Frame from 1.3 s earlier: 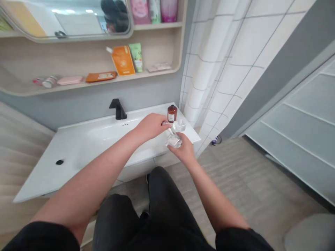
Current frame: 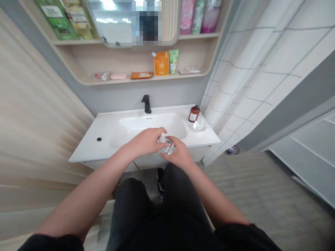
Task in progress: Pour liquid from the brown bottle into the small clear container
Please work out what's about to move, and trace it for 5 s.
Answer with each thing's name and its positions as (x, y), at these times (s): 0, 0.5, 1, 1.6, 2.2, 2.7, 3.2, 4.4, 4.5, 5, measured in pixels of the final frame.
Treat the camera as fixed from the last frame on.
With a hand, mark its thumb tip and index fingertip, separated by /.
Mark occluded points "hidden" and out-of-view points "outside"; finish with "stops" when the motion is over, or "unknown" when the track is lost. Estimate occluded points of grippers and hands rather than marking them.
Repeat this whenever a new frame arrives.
small clear square container: (167, 147) (172, 146) (171, 147) (168, 147) (184, 142) (208, 131) (208, 131) (207, 130) (207, 131) (167, 151)
white pump cap with tube: (163, 139) (169, 139) (170, 140) (168, 139) (181, 137) (209, 128) (210, 127) (209, 127) (209, 128) (167, 145)
left hand: (163, 144)/(169, 134) (170, 147)/(176, 127) (172, 146)/(172, 128) (172, 145)/(171, 129) (156, 146)/(156, 139) (136, 140)/(133, 137) (136, 140)/(134, 137) (103, 139)/(98, 138) unknown
right hand: (161, 153)/(165, 138) (166, 152)/(170, 136) (167, 155)/(170, 138) (165, 155)/(169, 138) (180, 146)/(187, 137) (202, 133)/(214, 132) (205, 132)/(217, 125) (201, 133)/(214, 129) (201, 133)/(213, 131) (163, 157)/(167, 145)

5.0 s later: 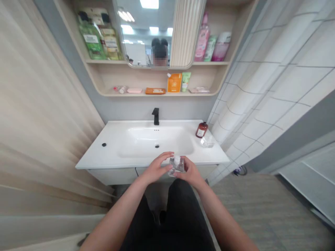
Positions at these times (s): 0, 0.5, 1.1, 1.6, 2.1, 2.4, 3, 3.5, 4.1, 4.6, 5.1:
small clear square container: (176, 167) (163, 167) (162, 171) (161, 171) (164, 179) (166, 173) (166, 176) (161, 170) (160, 162) (168, 160) (169, 161)
white pump cap with tube: (177, 160) (162, 161) (161, 164) (160, 167) (162, 175) (166, 168) (165, 171) (157, 161) (137, 148) (99, 154) (100, 152)
left hand: (172, 165)/(174, 158) (164, 164)/(165, 160) (163, 167)/(160, 153) (165, 174)/(161, 157) (168, 180)/(168, 165) (169, 173)/(167, 160) (166, 174)/(165, 163) (161, 164)/(160, 155) (140, 149)/(136, 143) (104, 156)/(98, 155) (103, 152)/(98, 153)
right hand: (173, 174)/(176, 160) (158, 176)/(161, 159) (158, 179)/(161, 163) (157, 184)/(160, 166) (160, 190)/(161, 171) (163, 185)/(164, 167) (162, 187)/(165, 169) (156, 178)/(160, 163) (156, 170)/(160, 157) (163, 167)/(167, 156) (164, 167)/(169, 156)

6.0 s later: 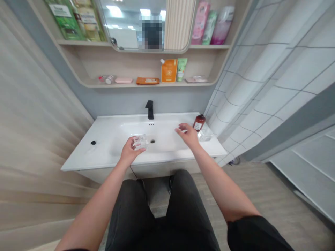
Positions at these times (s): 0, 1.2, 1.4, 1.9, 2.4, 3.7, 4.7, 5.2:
small clear square container: (140, 142) (132, 139) (136, 141) (145, 140) stops
brown bottle with white label: (199, 123) (167, 132) (160, 140) (159, 140) (158, 141) hidden (158, 143) (158, 142)
left hand: (146, 148)/(138, 138) (138, 144)/(131, 136) (139, 145)/(134, 137) (148, 146)/(143, 135) (148, 146)/(144, 136) (147, 146)/(147, 135) stops
right hand: (175, 130)/(178, 125) (164, 134)/(168, 124) (156, 146)/(158, 135) (157, 146)/(158, 135) (157, 148)/(156, 137) unknown

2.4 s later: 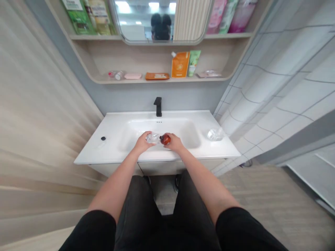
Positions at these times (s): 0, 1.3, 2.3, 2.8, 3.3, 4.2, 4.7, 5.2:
small clear square container: (152, 139) (153, 139) (154, 139) (154, 140) (154, 140) (155, 135) (156, 134) (156, 132)
left hand: (155, 144)/(152, 133) (155, 144)/(155, 132) (154, 144)/(156, 133) (153, 143)/(156, 133) (153, 143)/(156, 133) (153, 140)/(158, 129) (154, 138)/(159, 128) (154, 137)/(161, 127)

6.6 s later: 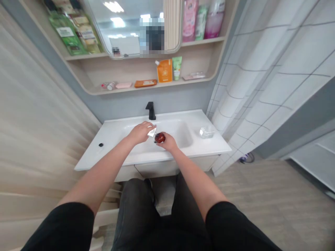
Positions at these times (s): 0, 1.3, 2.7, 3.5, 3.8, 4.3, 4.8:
small clear square container: (152, 131) (156, 129) (145, 137) (144, 141) (146, 141) (146, 141) (150, 145)
brown bottle with white label: (160, 139) (161, 138) (161, 138) (205, 138) (216, 140) (215, 139) (214, 139)
left hand: (147, 135)/(157, 128) (150, 130)/(161, 128) (149, 141)/(143, 133) (148, 144)/(142, 136) (148, 145)/(142, 136) (149, 145)/(144, 136) (152, 150)/(150, 138)
right hand: (157, 145)/(159, 134) (156, 143)/(160, 133) (157, 142)/(161, 133) (197, 139)/(205, 131) (209, 139)/(218, 134) (200, 142)/(206, 136) (151, 151)/(152, 138)

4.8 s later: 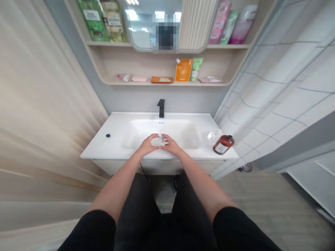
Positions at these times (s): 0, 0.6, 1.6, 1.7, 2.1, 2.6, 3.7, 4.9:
small clear square container: (159, 142) (163, 140) stops
white pump cap with tube: (106, 142) (103, 139) (154, 136) (156, 137) (162, 137) hidden (162, 137) (161, 136)
left hand: (160, 147)/(158, 134) (109, 138)/(104, 136) (153, 137)/(153, 136) (156, 138)/(155, 137) (163, 138)/(162, 138) (163, 138)/(159, 139) (164, 140)/(161, 134) (161, 140)/(162, 132)

